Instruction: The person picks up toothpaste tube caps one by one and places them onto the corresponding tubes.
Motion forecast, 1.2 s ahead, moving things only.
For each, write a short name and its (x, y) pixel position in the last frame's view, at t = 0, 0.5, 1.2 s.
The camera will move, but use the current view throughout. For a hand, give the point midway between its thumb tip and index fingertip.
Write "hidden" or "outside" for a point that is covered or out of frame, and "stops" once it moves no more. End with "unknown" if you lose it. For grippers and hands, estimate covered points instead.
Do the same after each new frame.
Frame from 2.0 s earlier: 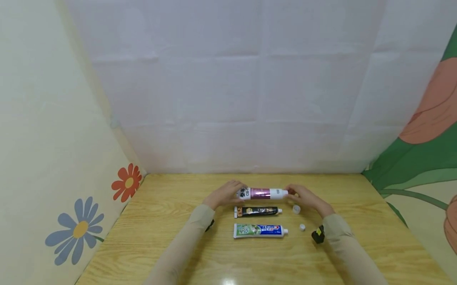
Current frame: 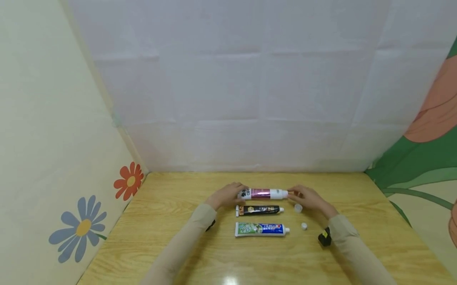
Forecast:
right hand: (281, 194) (284, 195) (289, 202)

